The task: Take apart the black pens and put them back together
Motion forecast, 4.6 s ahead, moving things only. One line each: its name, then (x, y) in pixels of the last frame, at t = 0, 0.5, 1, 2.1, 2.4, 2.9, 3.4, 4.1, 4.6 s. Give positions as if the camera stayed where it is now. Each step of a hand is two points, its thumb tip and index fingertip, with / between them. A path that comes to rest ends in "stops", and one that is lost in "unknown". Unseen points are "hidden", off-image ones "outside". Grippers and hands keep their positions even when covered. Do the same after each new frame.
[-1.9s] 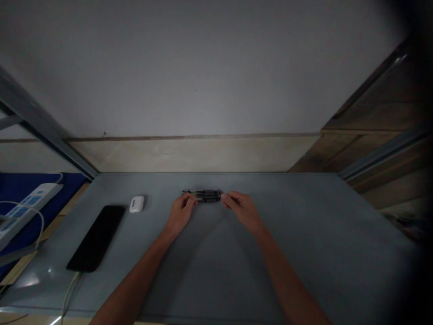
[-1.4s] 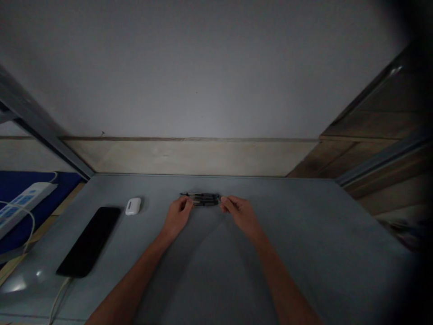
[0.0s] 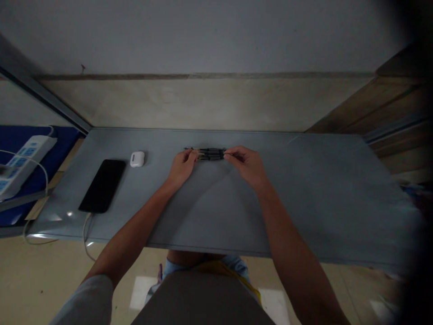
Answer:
left hand: (197, 150)/(195, 162) (197, 149)/(197, 160) (198, 150)/(199, 161) (197, 151)/(199, 160) (197, 150)/(197, 160) (196, 149)/(197, 160) (198, 150)/(201, 158) (201, 151)/(201, 159) (212, 165)/(211, 164)
right hand: (225, 155)/(225, 155) (225, 154)/(225, 155) (227, 151)/(226, 160) (229, 151)/(226, 160) (228, 152)/(224, 156) (227, 153)/(224, 154) (231, 150)/(227, 152) (231, 150)/(228, 153) (221, 162)/(218, 158)

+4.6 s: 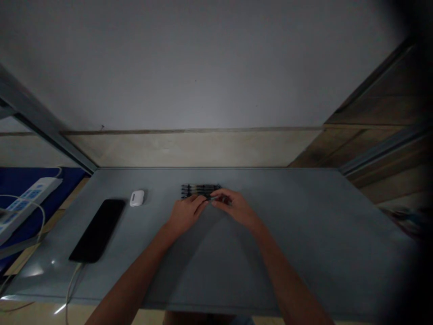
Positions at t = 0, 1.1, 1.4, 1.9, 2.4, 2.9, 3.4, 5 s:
black retractable pen: (202, 196) (217, 192) (212, 198) (209, 201) (208, 203) (209, 204) (210, 204) (193, 193)
left hand: (206, 203)/(206, 202) (203, 200)/(203, 199) (205, 203)/(204, 199) (208, 206)/(207, 198) (209, 206)/(208, 202) (209, 206)/(208, 202) (210, 207)/(209, 203) (190, 186)/(195, 185)
right hand: (215, 201)/(212, 196) (225, 189)/(222, 187) (215, 197)/(212, 194) (212, 198)/(214, 207) (211, 198)/(214, 207) (211, 199)/(215, 210) (211, 198)/(216, 210) (204, 206)/(198, 192)

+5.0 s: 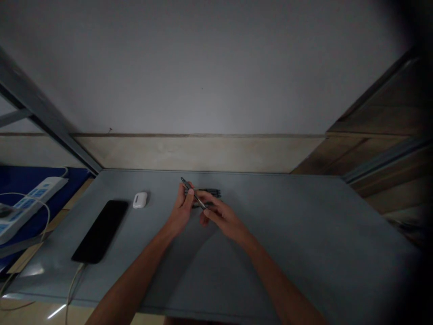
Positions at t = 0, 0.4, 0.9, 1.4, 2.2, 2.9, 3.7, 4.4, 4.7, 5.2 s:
black retractable pen: (196, 196) (220, 197) (225, 203) (243, 200) (243, 198) (242, 200) (240, 200) (243, 200) stops
left hand: (193, 190)/(198, 189) (208, 199)/(207, 206) (218, 212)/(214, 225) (209, 207)/(204, 214) (213, 215)/(208, 219) stops
right hand: (206, 210)/(200, 196) (231, 189)/(224, 193) (245, 186)/(237, 202) (266, 186)/(260, 201) (266, 189)/(260, 200) (265, 189)/(259, 200) (263, 189)/(258, 201) (265, 190)/(260, 200) stops

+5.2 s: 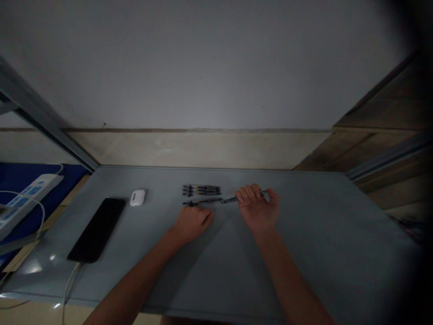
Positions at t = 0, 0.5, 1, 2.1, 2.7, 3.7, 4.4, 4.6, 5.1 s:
black retractable pen: (244, 197) (244, 198) (242, 198) (242, 200) (242, 199) (243, 197) (231, 202) stops
right hand: (269, 187)/(263, 199) (276, 185)/(263, 198) (269, 186)/(261, 198) (259, 186)/(258, 198) (268, 185)/(260, 198) (269, 187)/(261, 198) (251, 186)/(248, 200) (249, 185)/(245, 199) (252, 183)/(238, 192)

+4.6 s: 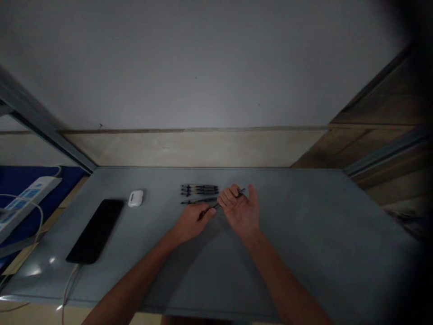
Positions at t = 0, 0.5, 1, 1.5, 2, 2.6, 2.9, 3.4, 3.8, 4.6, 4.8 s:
black retractable pen: (227, 200) (226, 198) (222, 194) (224, 194) (227, 197) (242, 195) (240, 196) (238, 196) (237, 197) (228, 202) (226, 199)
left hand: (215, 210)/(213, 218) (214, 208)/(213, 216) (207, 204)/(203, 214) (208, 208)/(207, 206) (216, 214)/(211, 218) (219, 224)/(214, 217) (219, 224)/(213, 217) (219, 225)/(214, 217) (219, 224)/(214, 217) (217, 212)/(214, 214) (213, 208)/(213, 210)
right hand: (246, 184)/(242, 198) (248, 181)/(234, 191) (232, 185)/(225, 191) (233, 185)/(226, 193) (247, 179)/(235, 192) (264, 180)/(260, 185) (262, 182)/(259, 185) (264, 182)/(258, 186) (260, 183)/(257, 186) (246, 183)/(243, 187) (249, 181)/(237, 186)

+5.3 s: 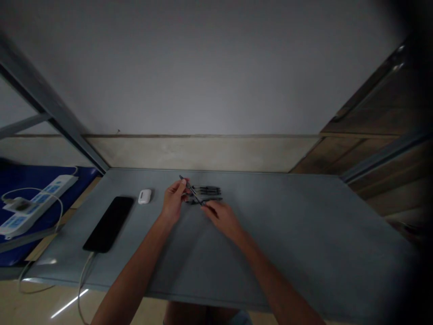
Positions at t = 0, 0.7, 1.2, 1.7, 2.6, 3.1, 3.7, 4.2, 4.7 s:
black retractable pen: (193, 192) (191, 193) (187, 193) (165, 186) (166, 188) (167, 189) (165, 195) stops
left hand: (186, 181)/(189, 181) (183, 181)/(187, 182) (178, 179)/(182, 178) (172, 182)/(172, 181) (169, 183)/(169, 182) (171, 184)/(168, 182) (203, 200)/(207, 193) (207, 202)/(207, 198) (204, 201)/(204, 200)
right hand: (204, 207)/(205, 213) (201, 209)/(201, 215) (198, 212)/(199, 217) (212, 203)/(207, 199) (217, 198)/(214, 196) (219, 197)/(217, 194) (217, 198)/(213, 194) (213, 203)/(211, 203) (212, 201)/(210, 201)

